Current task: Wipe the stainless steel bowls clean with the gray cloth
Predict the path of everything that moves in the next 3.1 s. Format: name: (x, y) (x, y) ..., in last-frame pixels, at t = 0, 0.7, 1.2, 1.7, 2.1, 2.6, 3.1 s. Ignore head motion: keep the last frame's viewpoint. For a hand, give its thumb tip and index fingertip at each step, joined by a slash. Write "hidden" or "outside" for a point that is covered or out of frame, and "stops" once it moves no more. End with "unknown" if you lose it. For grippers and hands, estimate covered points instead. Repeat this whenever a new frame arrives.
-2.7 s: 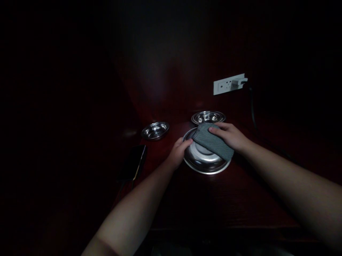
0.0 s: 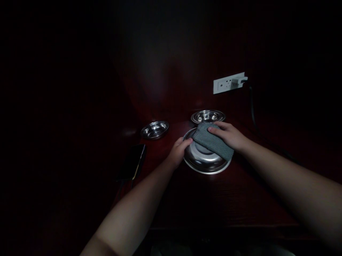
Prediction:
left hand: (192, 140)/(193, 140) (192, 140)/(193, 140) (193, 140)/(193, 141) (193, 141)/(194, 141) (192, 139)/(194, 141) (187, 134)/(197, 134) (187, 138)/(191, 136)
right hand: (208, 129)/(207, 132) (208, 129)/(207, 131) (207, 131)/(205, 131) (207, 131)/(202, 130) (207, 132)/(202, 130) (209, 127)/(207, 127) (213, 121)/(211, 123)

